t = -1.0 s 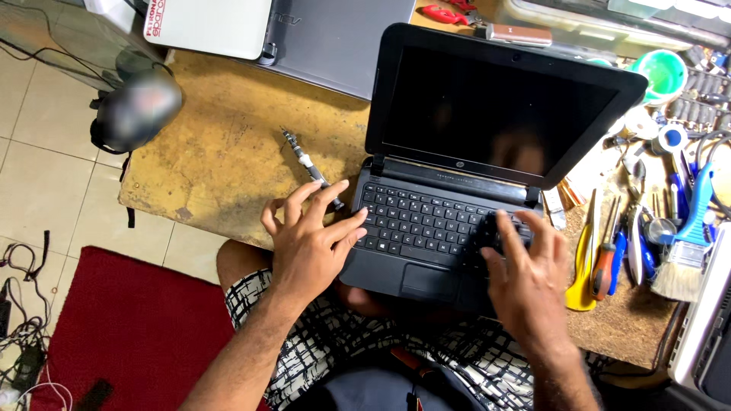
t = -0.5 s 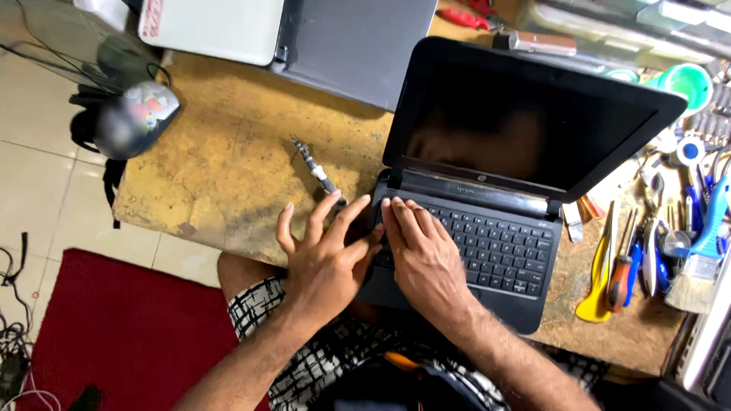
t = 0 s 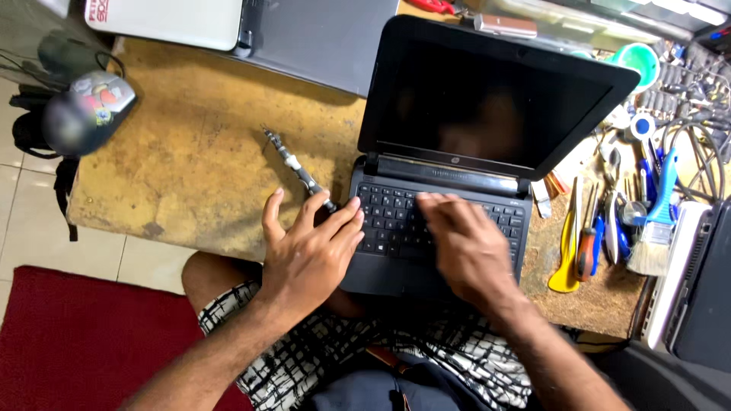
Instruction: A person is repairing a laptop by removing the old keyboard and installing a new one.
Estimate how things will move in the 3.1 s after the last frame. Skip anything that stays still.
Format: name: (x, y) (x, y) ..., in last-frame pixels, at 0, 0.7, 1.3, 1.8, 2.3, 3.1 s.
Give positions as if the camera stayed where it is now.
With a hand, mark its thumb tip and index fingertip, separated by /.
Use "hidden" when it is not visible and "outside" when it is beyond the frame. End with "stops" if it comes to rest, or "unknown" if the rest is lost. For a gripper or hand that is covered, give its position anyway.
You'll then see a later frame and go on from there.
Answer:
small black HP laptop: (449, 177) (449, 177) (449, 177) (449, 177) (449, 177) (452, 233)
left hand: (361, 229)/(359, 215) (431, 254)/(436, 217) (489, 260)/(504, 227) (378, 254)/(362, 216) (377, 253)/(362, 216) (396, 305)/(368, 274)
right hand: (433, 222)/(421, 198) (508, 256)/(516, 226) (508, 280)/(508, 251) (505, 292)/(513, 269) (507, 274)/(525, 244) (499, 306)/(503, 294)

